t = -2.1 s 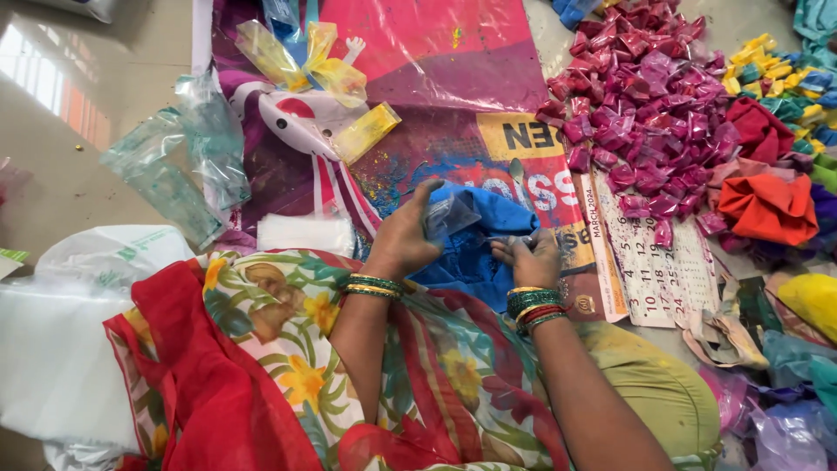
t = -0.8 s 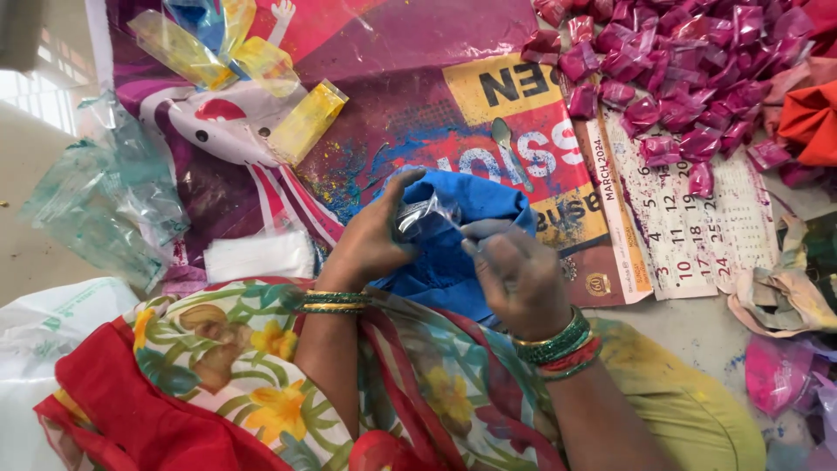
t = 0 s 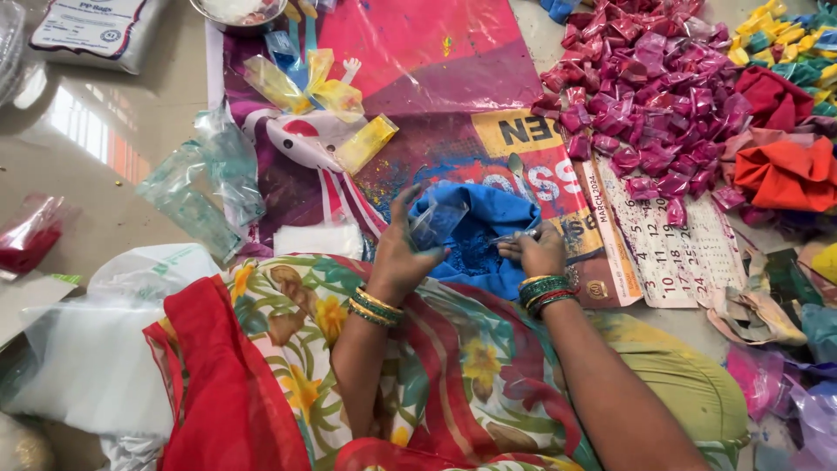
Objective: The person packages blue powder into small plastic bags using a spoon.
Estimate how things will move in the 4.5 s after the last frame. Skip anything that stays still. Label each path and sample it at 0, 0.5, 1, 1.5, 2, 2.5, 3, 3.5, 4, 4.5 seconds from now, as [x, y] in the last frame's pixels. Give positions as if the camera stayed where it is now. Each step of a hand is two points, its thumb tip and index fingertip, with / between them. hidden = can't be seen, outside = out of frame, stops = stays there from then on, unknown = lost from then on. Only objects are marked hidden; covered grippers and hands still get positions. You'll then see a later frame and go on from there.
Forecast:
small metal spoon: [504, 238] [516, 209] [478, 220] [498, 247] [495, 245] [521, 205] [469, 213] [514, 234] [463, 258] [463, 258]
small clear plastic bag: [438, 220] [441, 217] [446, 223] [429, 216] [430, 216] [447, 225] [446, 230] [444, 218] [458, 233] [470, 221]
left hand: [448, 249]/[414, 182] [446, 249]/[422, 184] [453, 257]/[437, 191] [451, 245]/[428, 187] [450, 245]/[430, 190] [454, 259]/[452, 203] [456, 263]/[453, 204] [456, 254]/[445, 193] [469, 255]/[448, 188] [444, 223]/[453, 216]
right hand: [519, 231]/[529, 232] [553, 208]/[564, 210] [483, 227]/[488, 218] [514, 235]/[524, 238] [520, 237]/[525, 235] [564, 201]/[576, 202] [480, 233]/[481, 225] [524, 235]/[527, 235] [472, 242]/[474, 239] [498, 235]/[496, 224]

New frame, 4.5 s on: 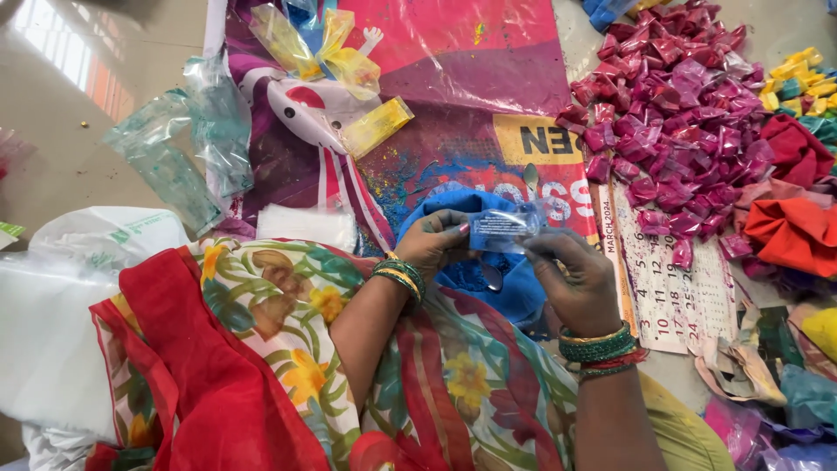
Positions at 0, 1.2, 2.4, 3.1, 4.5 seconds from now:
small metal spoon: [490, 271] [490, 271] [487, 258] [509, 250] [508, 236]
small clear plastic bag: [501, 230] [492, 240] [464, 194] [441, 187] hidden
left hand: [468, 225]/[477, 218] [462, 249]/[468, 255] [450, 199]/[458, 198] [424, 182]/[445, 193] [453, 164]/[408, 125]
right hand: [536, 254]/[536, 242] [554, 264]/[525, 234] [496, 257]/[499, 253] [504, 256]/[509, 251] [380, 48]/[376, 49]

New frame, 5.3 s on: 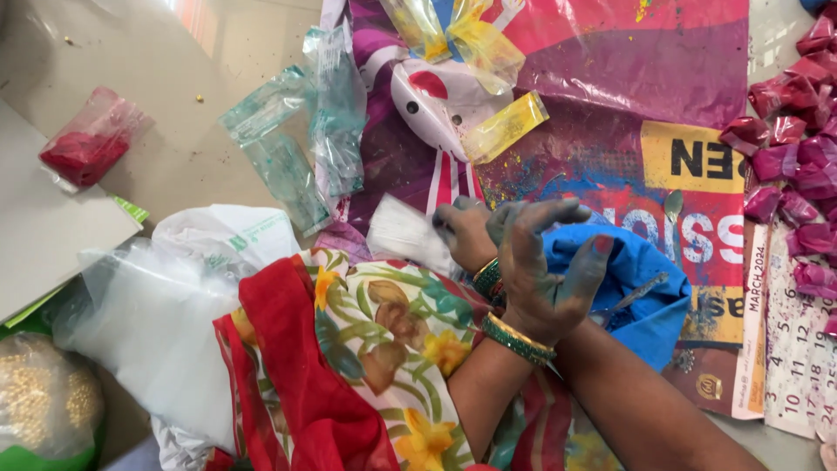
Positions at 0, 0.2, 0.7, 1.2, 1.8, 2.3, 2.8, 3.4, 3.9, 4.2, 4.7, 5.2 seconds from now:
small metal spoon: [630, 298] [630, 298] [630, 298] [630, 298] [630, 298] [630, 298] [630, 298] [619, 318] [641, 303] [641, 306] [651, 305] [728, 314]
small clear plastic bag: hidden hidden hidden [652, 356] [642, 350] [633, 352] [663, 344] [645, 312] [629, 290] [614, 281] [605, 276] [619, 293]
left hand: [606, 242]/[570, 210] [618, 246]/[579, 215] [611, 234]/[590, 199] [624, 306]/[626, 307] [642, 322]/[620, 323] [648, 338]/[635, 326] [636, 381]/[693, 316] [615, 327]/[656, 278] [598, 305]/[625, 254] [584, 301]/[605, 251] [575, 301]/[595, 249] [584, 319]/[621, 265]
right hand: [436, 250]/[439, 216] [431, 248]/[438, 213] [448, 248]/[451, 230] [694, 368]/[671, 352] [667, 351]/[673, 334] [634, 380]/[643, 346] [670, 389]/[653, 359] [646, 306]/[668, 293] [687, 305]/[693, 306] [671, 314]/[680, 318] [700, 319]/[706, 321] [821, 342]/[827, 347]

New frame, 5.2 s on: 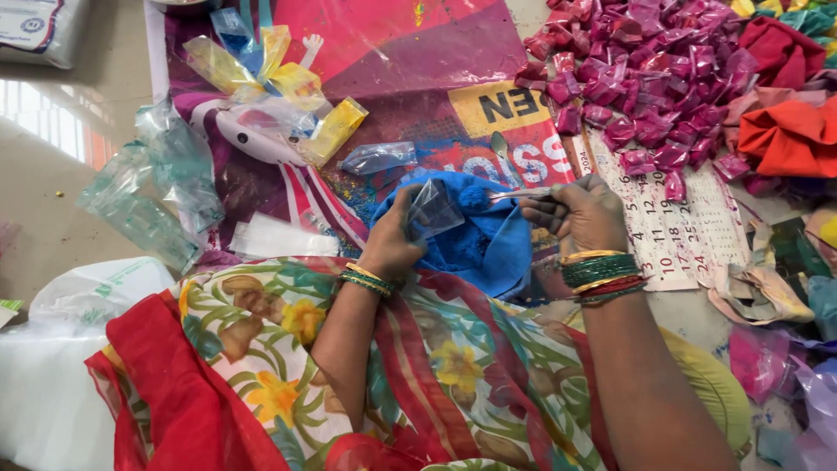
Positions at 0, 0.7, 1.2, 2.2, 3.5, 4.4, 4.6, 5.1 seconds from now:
small metal spoon: [513, 195] [522, 192] [475, 224] [505, 217] [485, 235] [498, 221] [512, 208] [458, 207]
small clear plastic bag: [433, 211] [421, 195] [403, 185] [422, 207] [412, 199] [422, 205] [428, 209] [431, 211]
left hand: [418, 242]/[422, 188] [416, 227]/[413, 177] [416, 211]/[387, 163] [426, 242]/[417, 180] [421, 231]/[406, 169] [426, 240]/[420, 179] [431, 243]/[432, 182] [430, 248]/[437, 181]
right hand: [563, 185]/[570, 188] [564, 184]/[574, 189] [492, 221]/[502, 223] [543, 204]/[553, 203] [503, 221]/[515, 219] [540, 206]/[549, 205] [565, 196]/[568, 194] [482, 213]/[489, 211]

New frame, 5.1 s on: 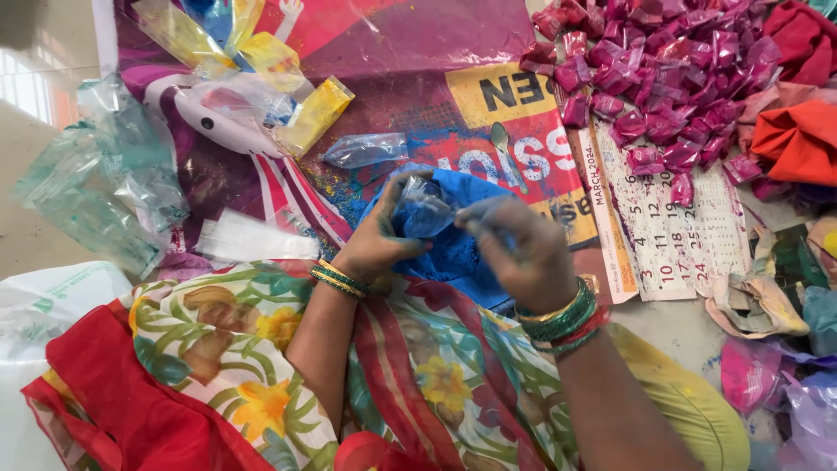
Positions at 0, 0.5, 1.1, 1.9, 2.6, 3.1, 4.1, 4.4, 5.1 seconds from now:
small metal spoon: [458, 216] [544, 218] hidden hidden hidden hidden [492, 239] [534, 213] [543, 162]
small clear plastic bag: [422, 209] [416, 211] [429, 226] [450, 242] [456, 232] [420, 227] [414, 194] [439, 207] [443, 206]
left hand: [421, 251]/[430, 175] [423, 252]/[417, 171] [434, 266]/[421, 181] [440, 298]/[444, 203] [448, 269]/[460, 234] [378, 212]/[427, 211] [430, 240]/[420, 186] [440, 247]/[440, 192] [441, 248]/[443, 195]
right hand: [484, 220]/[492, 219] [540, 228]/[538, 228] [440, 250]/[443, 248] [463, 268]/[462, 258] [499, 238]/[498, 221] [461, 217]/[486, 208] [503, 232]/[504, 230] [574, 198]/[572, 199] [563, 184]/[565, 181]

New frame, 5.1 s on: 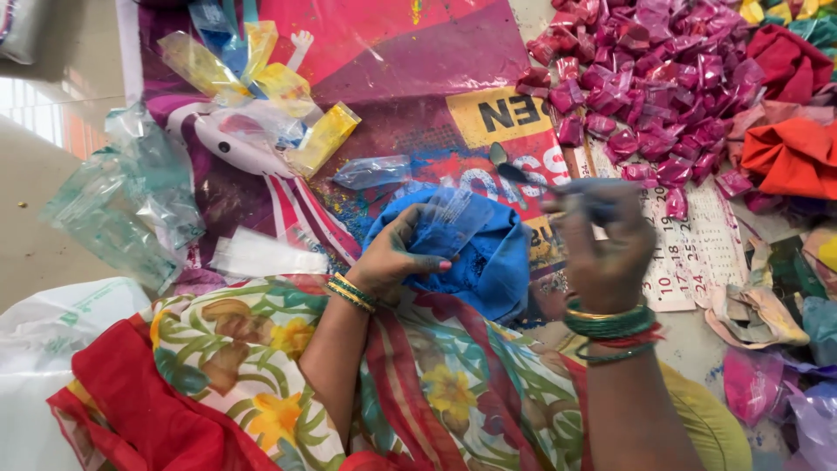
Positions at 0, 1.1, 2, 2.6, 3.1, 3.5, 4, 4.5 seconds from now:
small metal spoon: [539, 184] [466, 257] stops
small clear plastic bag: [447, 226] [462, 249] [459, 263] [459, 249] [490, 161] outside hidden hidden
blue-tinted empty plastic bag: [373, 171] [373, 171] [373, 171] [373, 171] [373, 171] [373, 171] [373, 171] [353, 182]
left hand: [446, 265]/[447, 216] [446, 244]/[457, 253] [456, 265]/[451, 251] [446, 244]/[441, 240] [409, 193]/[389, 176] [386, 191]/[365, 181] [329, 187]/[321, 183] [329, 187]/[320, 188]
right hand: [557, 203]/[558, 201] [463, 260]/[467, 247] [465, 248]/[473, 246] [467, 247]/[474, 236] [478, 181]/[485, 141] outside [409, 173]/[422, 157] [409, 158]/[423, 157]

